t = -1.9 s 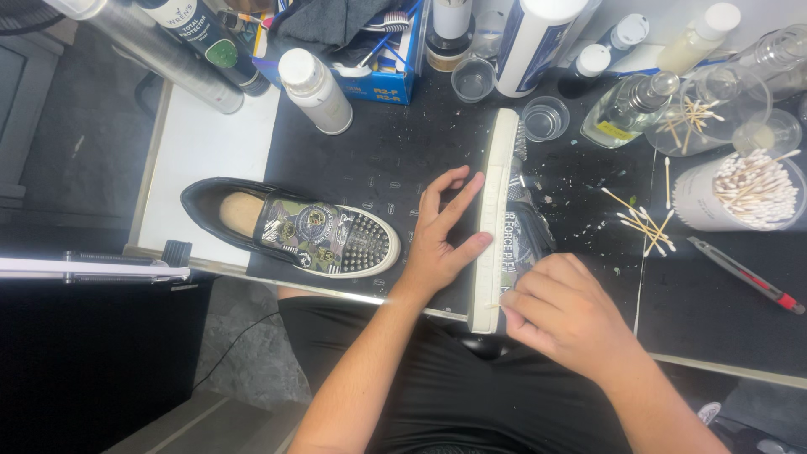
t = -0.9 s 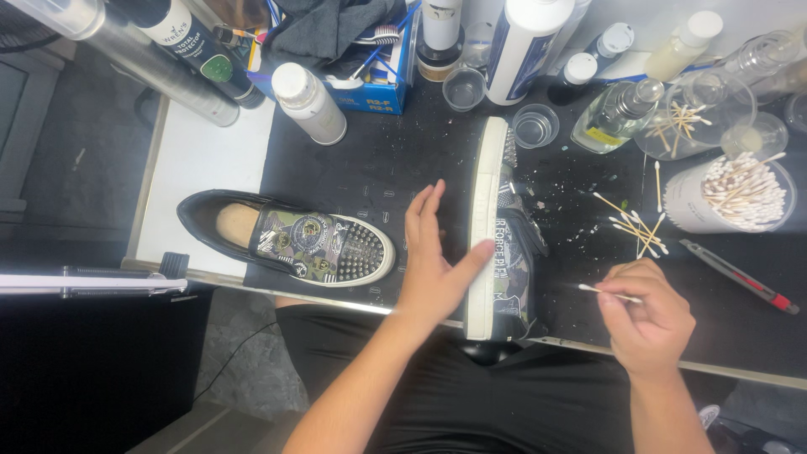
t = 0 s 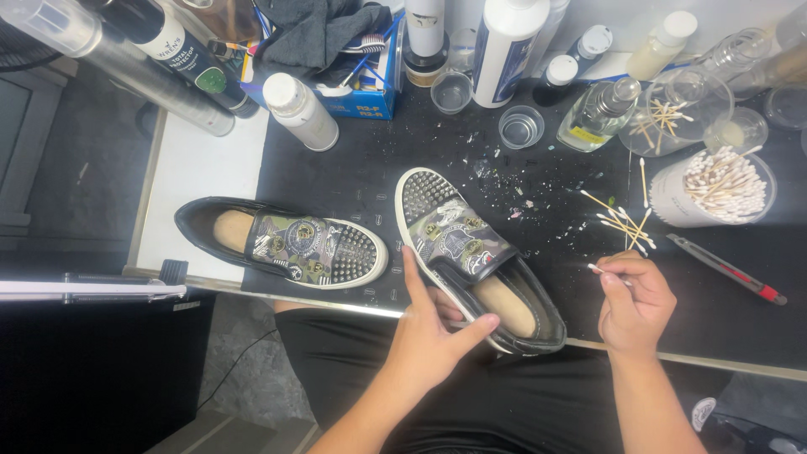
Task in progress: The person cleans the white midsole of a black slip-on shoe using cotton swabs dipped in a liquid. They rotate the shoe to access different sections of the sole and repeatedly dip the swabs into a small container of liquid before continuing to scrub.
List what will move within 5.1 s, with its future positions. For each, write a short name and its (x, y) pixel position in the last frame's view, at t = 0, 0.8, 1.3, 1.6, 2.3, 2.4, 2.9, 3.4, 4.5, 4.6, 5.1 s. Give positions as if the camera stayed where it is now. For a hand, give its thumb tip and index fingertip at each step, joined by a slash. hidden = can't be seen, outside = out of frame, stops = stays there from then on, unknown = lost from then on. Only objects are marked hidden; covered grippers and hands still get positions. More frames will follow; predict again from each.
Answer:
studded camouflage slip-on shoe: (479, 262) (468, 259) (458, 247) (444, 244) (457, 218) (459, 213) (467, 206) (466, 206) (453, 244) (450, 241) (444, 239)
wooden cotton swab: (609, 274) (619, 267) (585, 249) (563, 260) (557, 258) (562, 256) (551, 237) (554, 238) (585, 253) (604, 266) (598, 252)
left hand: (488, 319)/(393, 254) (527, 282)/(543, 266) (481, 263)/(486, 262) (454, 251)/(459, 259) (467, 195)/(483, 181) (482, 179)/(497, 165) (506, 171)/(511, 158) (509, 173)/(514, 154) (546, 253)/(548, 203) (536, 257)/(546, 202) (439, 293)/(472, 196)
right hand: (604, 276)/(606, 271) (623, 270)/(622, 267) (591, 259)/(584, 249) (572, 265)/(566, 255) (565, 265)/(563, 257) (569, 264)/(566, 254) (556, 247)/(557, 237) (557, 249)/(556, 244) (587, 263)/(587, 259) (604, 268)/(603, 265) (600, 260)/(599, 257)

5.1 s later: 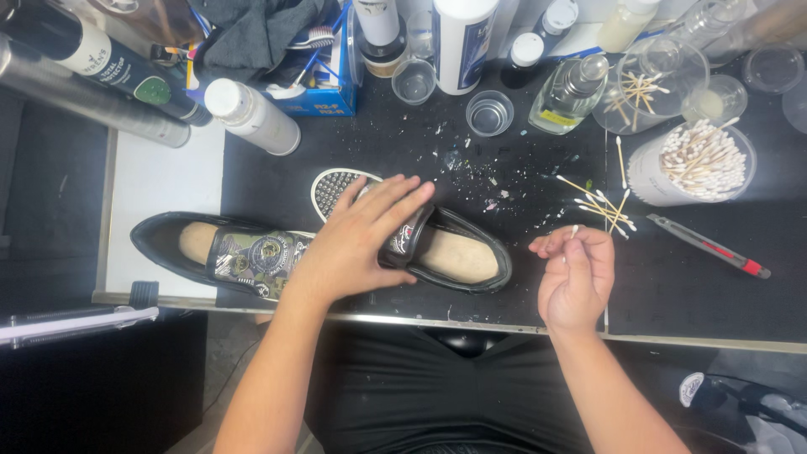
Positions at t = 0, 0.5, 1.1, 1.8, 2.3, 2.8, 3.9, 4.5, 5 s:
studded camouflage slip-on shoe: (414, 236) (454, 224) (451, 230) (466, 215) (467, 217) (455, 219) (428, 228) (452, 213) (497, 199)
studded camouflage slip-on shoe: (240, 257) (240, 257) (240, 257) (240, 257) (240, 257) (240, 257) (240, 257) (275, 294) (385, 271)
wooden cotton swab: (571, 237) (603, 253) (552, 231) (559, 214) (546, 230) (537, 230) (575, 242) stops
left hand: (409, 295)/(432, 192) (468, 268)/(434, 175) (477, 235)/(416, 205) (484, 227)/(432, 160) (487, 229)/(437, 162) (475, 231)/(429, 163) (218, 247)/(176, 225) (280, 282)/(269, 255) (363, 308)/(362, 256)
right hand: (573, 245)/(573, 242) (610, 254)/(610, 249) (556, 238)/(557, 231) (554, 226)/(558, 220) (550, 234)/(557, 230) (536, 232)/(541, 229) (533, 265)/(565, 228) (494, 260)/(535, 215) (568, 281)/(637, 224)

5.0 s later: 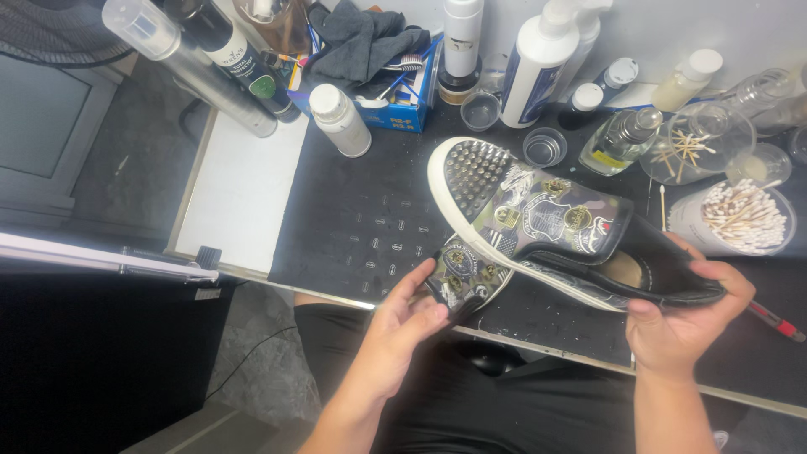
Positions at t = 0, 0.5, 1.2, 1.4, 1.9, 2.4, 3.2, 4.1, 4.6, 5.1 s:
studded camouflage slip-on shoe: (570, 230) (431, 257) (342, 257) (369, 257) (392, 251) (413, 258) (448, 248) stops
studded camouflage slip-on shoe: (464, 275) (456, 304) (492, 279) (504, 267) (518, 260) (527, 245) (545, 225) (557, 224) (553, 234) (568, 243)
left hand: (439, 305)/(434, 261) (323, 243)/(360, 218) (263, 226)/(296, 214) (291, 227)/(320, 219) (315, 218)/(338, 225) (357, 215)/(342, 248) (402, 234)/(385, 201) (517, 262)/(507, 201) (549, 252)/(531, 215) (399, 216)/(398, 190)
right hand: (635, 309)/(704, 270) (480, 340)/(541, 281) (520, 289)/(528, 240) (548, 277)/(551, 239) (574, 345)/(581, 307) (583, 312)/(599, 272) (649, 309)/(679, 246) (635, 310)/(644, 269) (560, 305)/(610, 253) (625, 298)/(652, 251)

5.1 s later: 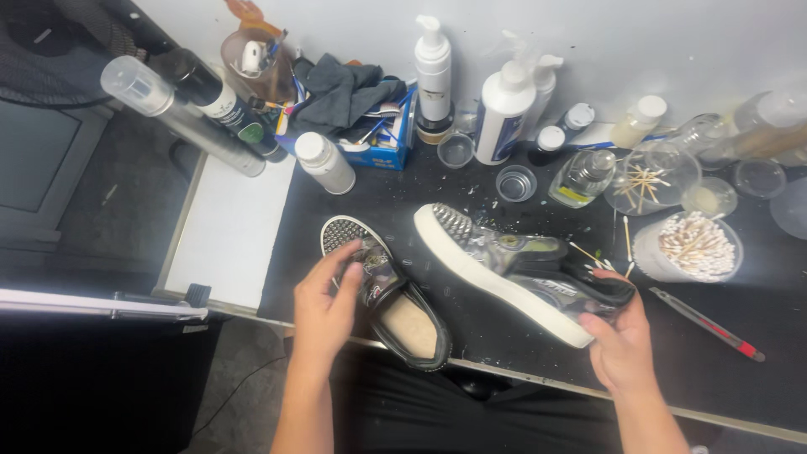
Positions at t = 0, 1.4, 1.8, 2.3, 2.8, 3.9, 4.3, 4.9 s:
studded camouflage slip-on shoe: (523, 274) (514, 279) (505, 276) (511, 285) (502, 286) (524, 342) (535, 384) (549, 394)
left hand: (359, 264)/(357, 239) (408, 230)/(404, 216) (398, 210)/(392, 224) (413, 202)/(394, 245) (406, 202)/(390, 240) (491, 297)/(481, 233) (546, 374)/(545, 304) (549, 404)/(545, 325)
right hand: (581, 322)/(602, 275) (623, 297)/(613, 245) (621, 287)/(597, 251) (616, 274)/(583, 274) (614, 276)/(576, 275) (603, 393)/(581, 345) (518, 446)/(524, 363) (630, 311)/(632, 299)

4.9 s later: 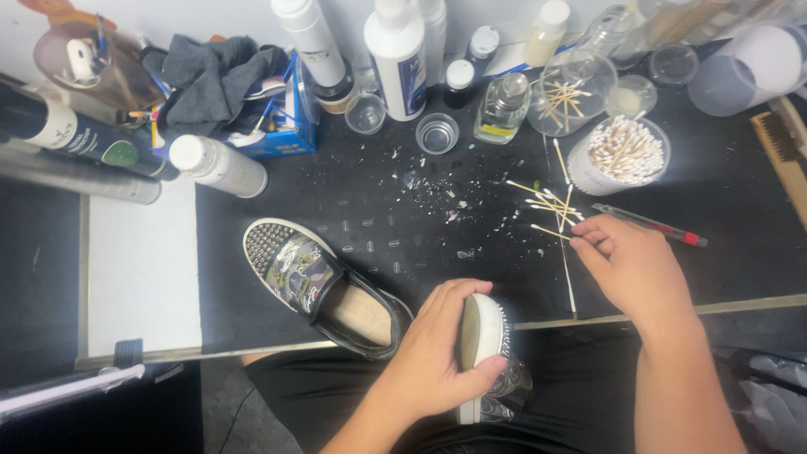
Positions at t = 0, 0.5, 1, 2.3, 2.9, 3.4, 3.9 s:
studded camouflage slip-on shoe: (492, 362) (488, 354) (486, 367) (472, 362) (460, 359) stops
wooden cotton swab: hidden (560, 209) (553, 129) (497, 287) (483, 302) (484, 295) (488, 308)
left hand: (501, 364)/(487, 282) (479, 373)/(482, 290) (477, 373)/(478, 292) (468, 367)/(466, 282) (467, 358)/(458, 281) (467, 351)/(457, 277) (471, 359)/(467, 279)
right hand: (575, 243)/(575, 229) (560, 222)/(571, 221) (563, 157)/(570, 150) (497, 293)/(487, 280) (478, 304)/(479, 299) (476, 300)/(479, 298) (477, 308)/(483, 307)

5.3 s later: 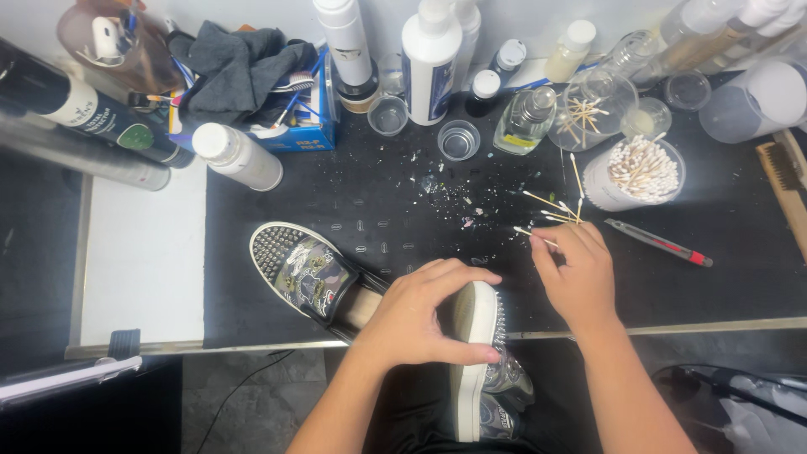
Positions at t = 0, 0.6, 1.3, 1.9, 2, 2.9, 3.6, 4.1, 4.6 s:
wooden cotton swab: (537, 237) (557, 226) stops
red and grey utility knife: (658, 242) (655, 237) (529, 292) (531, 299) (532, 297) (540, 314) (536, 312) (575, 251) (672, 237)
right hand: (534, 239)/(538, 234) (635, 241)/(649, 227) (537, 300)/(527, 278) (534, 307)/(529, 288) (540, 308)/(532, 285) (551, 330)/(538, 307) (541, 324)/(533, 300) (587, 264)/(587, 240) (667, 241)/(656, 224)

